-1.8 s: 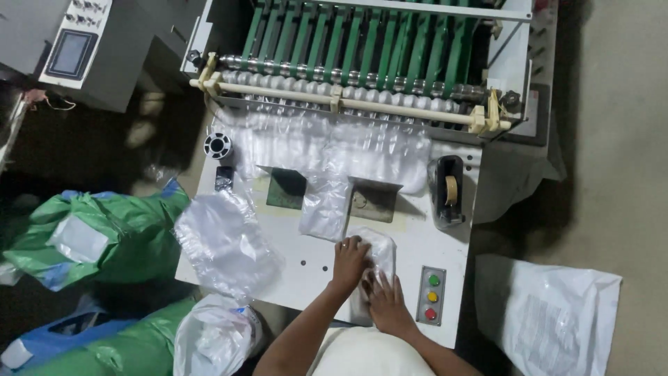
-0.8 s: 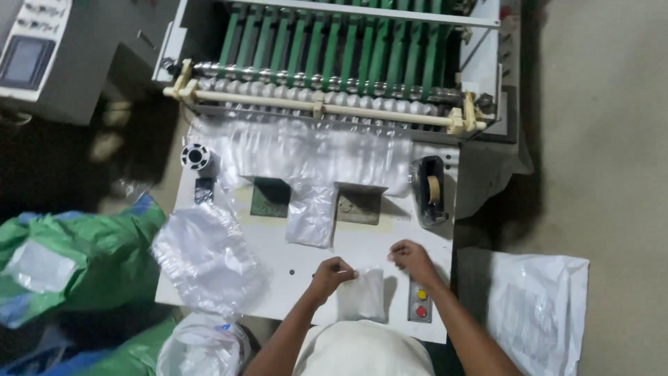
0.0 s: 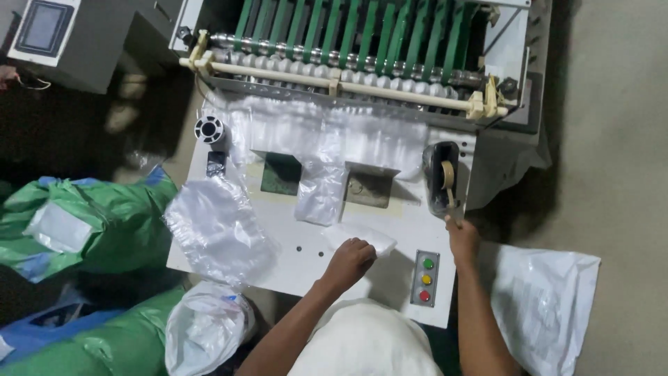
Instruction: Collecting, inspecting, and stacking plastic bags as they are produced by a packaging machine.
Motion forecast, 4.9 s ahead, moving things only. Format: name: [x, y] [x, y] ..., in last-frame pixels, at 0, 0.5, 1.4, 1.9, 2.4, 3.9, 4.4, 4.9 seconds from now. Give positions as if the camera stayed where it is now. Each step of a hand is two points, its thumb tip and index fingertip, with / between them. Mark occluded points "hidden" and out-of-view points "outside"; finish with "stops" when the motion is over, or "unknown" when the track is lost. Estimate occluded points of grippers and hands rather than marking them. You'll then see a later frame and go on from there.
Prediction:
folded stack of clear plastic bags: [360, 240] [352, 239] [361, 248] [366, 253] [380, 272] hidden hidden hidden
left hand: [369, 257]/[369, 260] [389, 250]/[406, 232] [452, 208]/[452, 203] [420, 265]/[426, 257] [382, 244]/[378, 235] [198, 189]/[178, 184] [239, 217]/[242, 215] [313, 247]/[309, 246]

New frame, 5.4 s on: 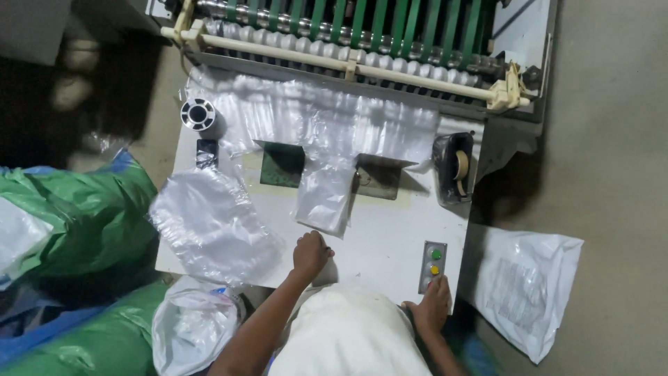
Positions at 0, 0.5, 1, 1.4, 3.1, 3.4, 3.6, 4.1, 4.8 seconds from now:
black tape dispenser: [454, 168] [454, 168] [444, 181] [406, 239] [402, 240] [402, 240] [402, 240] [402, 240] [406, 235]
used-up brown cardboard tape cores: [461, 165] [461, 165] [450, 176] [410, 241] [395, 254] [412, 251] [419, 251] [408, 248] [413, 243]
yellow tape roll: hidden hidden hidden hidden outside [174, 223] [317, 228] [342, 252] [329, 250]
yellow tape roll: hidden hidden hidden hidden outside [174, 229] [316, 233] [344, 256] [332, 256]
left hand: [330, 251]/[319, 246] [333, 252]/[321, 247] [334, 255]/[323, 249] [390, 256]/[392, 233] outside [164, 244]/[167, 238] [297, 240]/[299, 232] [342, 250]/[337, 242] [403, 247]/[408, 233]
right hand: [401, 303]/[440, 275] [407, 290]/[445, 270] [426, 210]/[447, 211] [404, 243]/[419, 245] [392, 244]/[390, 256] [411, 240]/[411, 245] [418, 242]/[421, 244] [416, 246]/[415, 250] [418, 228]/[417, 227]

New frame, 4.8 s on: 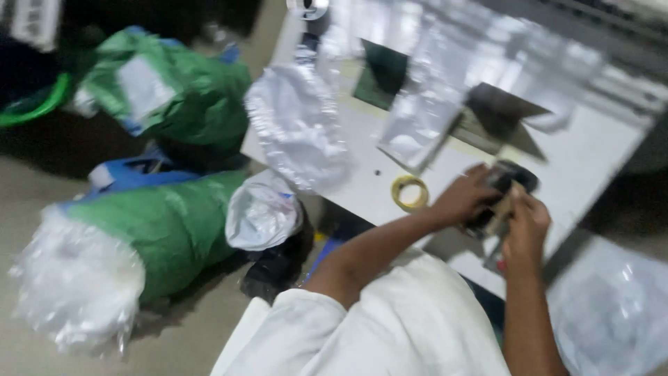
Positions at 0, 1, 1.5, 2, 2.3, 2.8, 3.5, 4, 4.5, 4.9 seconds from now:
used-up brown cardboard tape cores: [503, 208] [431, 190] [402, 200] [403, 217] [406, 217] [409, 228] [417, 208] [393, 220] hidden hidden
black tape dispenser hub: hidden [433, 195] [392, 190] [399, 204] [401, 201] [407, 205] [442, 198] [473, 194] [480, 208] [473, 216]
left hand: [489, 208]/[502, 194] [431, 178]/[447, 172] [405, 187]/[418, 178] [406, 212]/[427, 192] [406, 220]/[429, 188] [416, 213]/[429, 192] [408, 213]/[394, 176] [403, 226]/[389, 220] [267, 78]/[266, 83] [397, 186]/[390, 182]
right hand: [518, 192]/[517, 191] [431, 202]/[442, 200] [417, 188]/[390, 190] [420, 202]/[408, 210] [425, 206]/[403, 205] [430, 212]/[412, 204] [477, 191]/[444, 182] [492, 194]/[487, 182] [499, 205]/[489, 198] [490, 212]/[479, 211]

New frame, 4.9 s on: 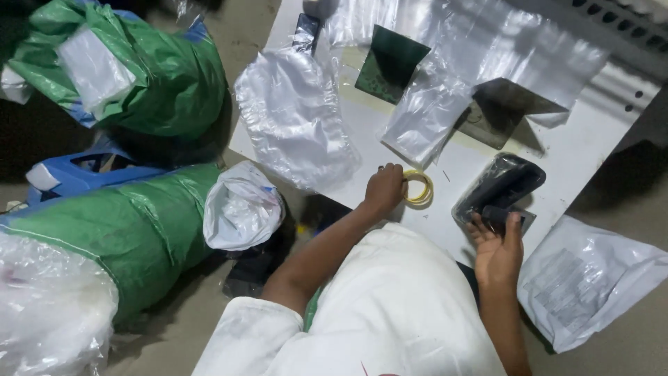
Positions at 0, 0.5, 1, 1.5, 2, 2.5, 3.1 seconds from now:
black tape dispenser hub: [497, 217] [472, 217] [449, 213] [455, 230] [442, 232] [465, 236] [446, 220]
yellow tape roll: [415, 187] [427, 169] [438, 204] [433, 209] [443, 211] stops
left hand: [405, 183]/[398, 179] [426, 183]/[413, 177] [435, 178]/[454, 184] [424, 180]/[457, 179] [438, 193]/[467, 201] [442, 175]/[442, 188] [436, 189]/[460, 188]
right hand: [517, 214]/[502, 212] [453, 224]/[482, 204] [426, 231]/[471, 189] [427, 253]/[485, 209] [422, 251]/[456, 209] [445, 260]/[490, 213] [424, 239]/[460, 201]

